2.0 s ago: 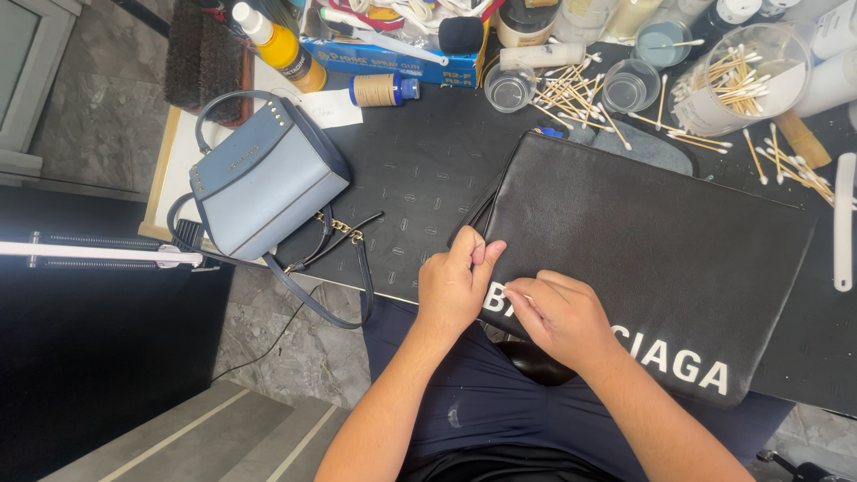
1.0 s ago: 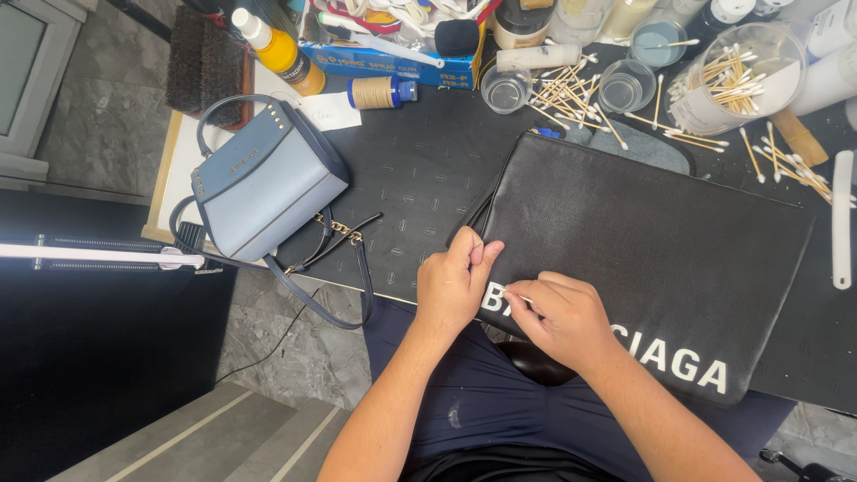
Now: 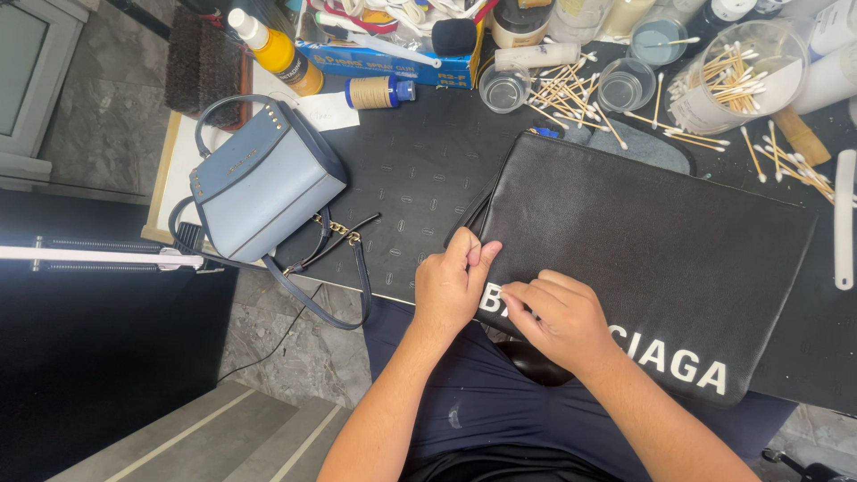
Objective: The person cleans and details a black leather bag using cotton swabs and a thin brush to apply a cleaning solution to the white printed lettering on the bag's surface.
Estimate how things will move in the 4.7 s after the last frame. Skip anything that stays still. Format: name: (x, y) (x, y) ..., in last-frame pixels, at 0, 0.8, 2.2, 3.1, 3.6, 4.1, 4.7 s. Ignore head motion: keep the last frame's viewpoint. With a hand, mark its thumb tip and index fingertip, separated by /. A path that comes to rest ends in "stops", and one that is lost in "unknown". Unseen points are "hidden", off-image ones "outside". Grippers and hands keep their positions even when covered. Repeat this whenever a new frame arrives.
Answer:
black leather Balenciaga pouch: (643, 262) (642, 263) (644, 263) (644, 263) (641, 258) (623, 259) (619, 259)
cotton swab: (517, 300) (517, 300) (505, 313) (515, 296) (680, 309) (782, 329) (770, 322)
left hand: (498, 244)/(471, 262) (498, 244)/(469, 262) (496, 244)/(469, 263) (497, 243)/(470, 262) (498, 278)/(477, 248) (491, 276)/(465, 234) (609, 394)/(610, 321)
right hand: (508, 297)/(506, 290) (508, 299)/(506, 294) (500, 316)/(500, 310) (503, 295)/(506, 287) (685, 304)/(686, 313) (801, 326)/(779, 335) (773, 311)/(765, 326)

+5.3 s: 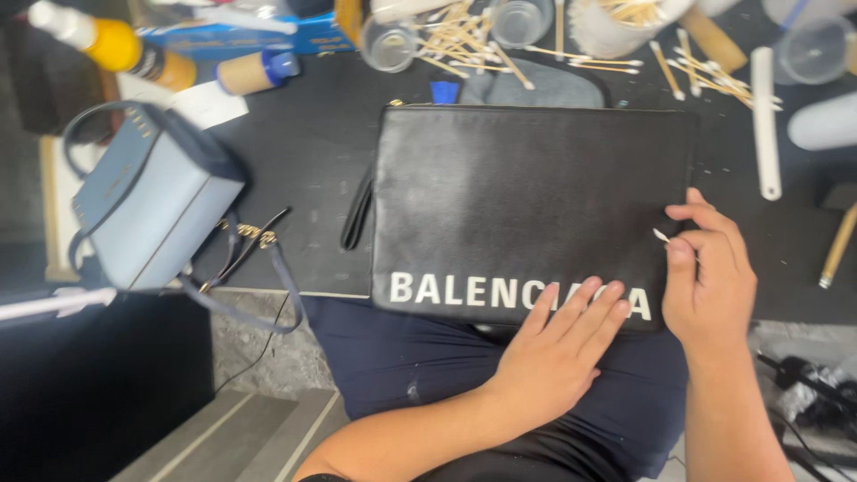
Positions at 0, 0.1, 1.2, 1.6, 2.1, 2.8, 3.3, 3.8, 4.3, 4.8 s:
black leather Balenciaga pouch: (530, 214) (529, 216) (547, 205) (548, 204) (548, 205) (530, 206) (523, 190) (524, 203) (527, 200) (521, 205)
cotton swab: (668, 241) (677, 238) (711, 254) (713, 254) (711, 253) (703, 251) (666, 234) (671, 226) (663, 218) (649, 213)
left hand: (596, 374)/(624, 302) (615, 369)/(643, 297) (633, 351)/(636, 329) (631, 347)/(653, 308) (639, 352)/(615, 338) (425, 217)/(389, 173) (446, 205)/(418, 153) (589, 343)/(632, 293) (540, 284)/(532, 271) (529, 278)/(521, 273)
right hand: (678, 233)/(676, 247) (688, 231)/(683, 239) (723, 246)/(711, 255) (730, 246)/(711, 257) (719, 245)/(705, 254) (699, 237)/(698, 243) (665, 229)/(668, 231) (667, 220)/(672, 222) (646, 216)/(663, 211) (780, 93)/(817, 63)

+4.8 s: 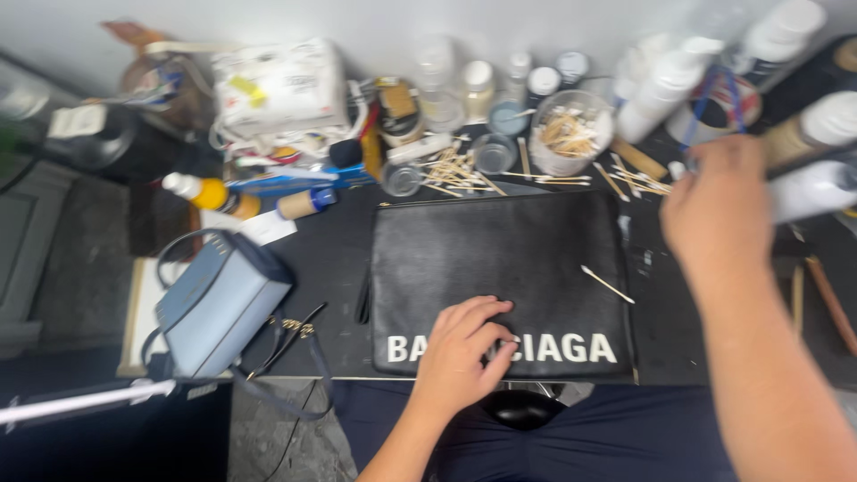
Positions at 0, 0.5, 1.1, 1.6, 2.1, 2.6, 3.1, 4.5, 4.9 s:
thin blue-handled brush: (738, 102) hidden hidden (576, 342) (655, 349) (663, 315) (621, 303) (648, 305) (680, 339)
left hand: (513, 347)/(505, 343) (510, 346)/(502, 343) (509, 343)/(502, 337) (537, 328)/(533, 287) (558, 331)/(560, 326) (592, 385)/(584, 333) (588, 383)/(580, 332) (587, 383)/(579, 332) (583, 379)/(578, 348)

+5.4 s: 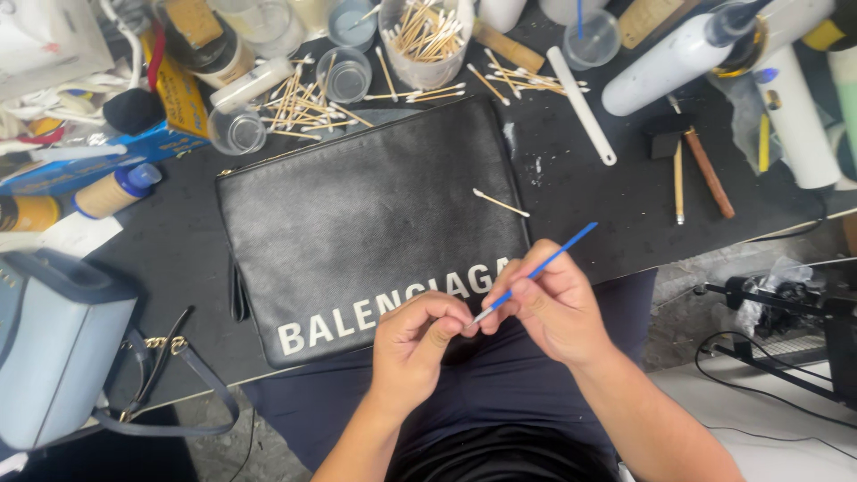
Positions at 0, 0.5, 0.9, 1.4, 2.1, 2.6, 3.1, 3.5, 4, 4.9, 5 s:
thin blue-handled brush: (533, 274) (519, 268) (571, 112) (545, 63) stops
left hand: (461, 320)/(468, 321) (394, 288)/(391, 284) (353, 286)/(355, 283) (463, 326)/(438, 280) (495, 350)/(413, 292) (377, 316)/(358, 286) (393, 291)/(372, 272) (391, 299)/(374, 268) (400, 290)/(376, 262) (427, 274)/(396, 261) (424, 261)/(393, 254)
right hand: (525, 280)/(523, 281) (559, 281)/(538, 275) (573, 138)/(567, 114) (491, 192)/(485, 146) (488, 205)/(454, 187) (514, 197)/(489, 187) (515, 198)/(503, 172) (511, 198)/(504, 174) (510, 198)/(500, 174) stops

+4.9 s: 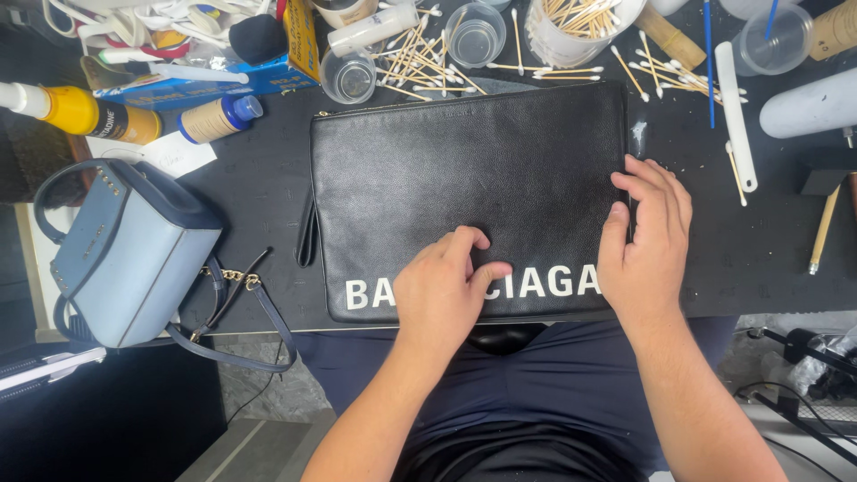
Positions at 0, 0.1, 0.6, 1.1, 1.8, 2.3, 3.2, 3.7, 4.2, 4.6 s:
left hand: (509, 269)/(479, 247) (511, 255)/(480, 240) (508, 259)/(488, 223) (492, 255)/(478, 214) (486, 226)/(482, 181) (491, 229)/(487, 184) (484, 230)/(479, 183) (482, 231)/(478, 184) (474, 236)/(470, 188) (471, 237)/(468, 190)
right hand: (618, 208)/(618, 180) (618, 208)/(617, 180) (616, 208)/(617, 178) (612, 211)/(622, 179) (607, 227)/(625, 201) (603, 223)/(619, 194) (611, 140)/(618, 129) (596, 127)/(599, 118) (589, 8)/outside (590, 3)/outside

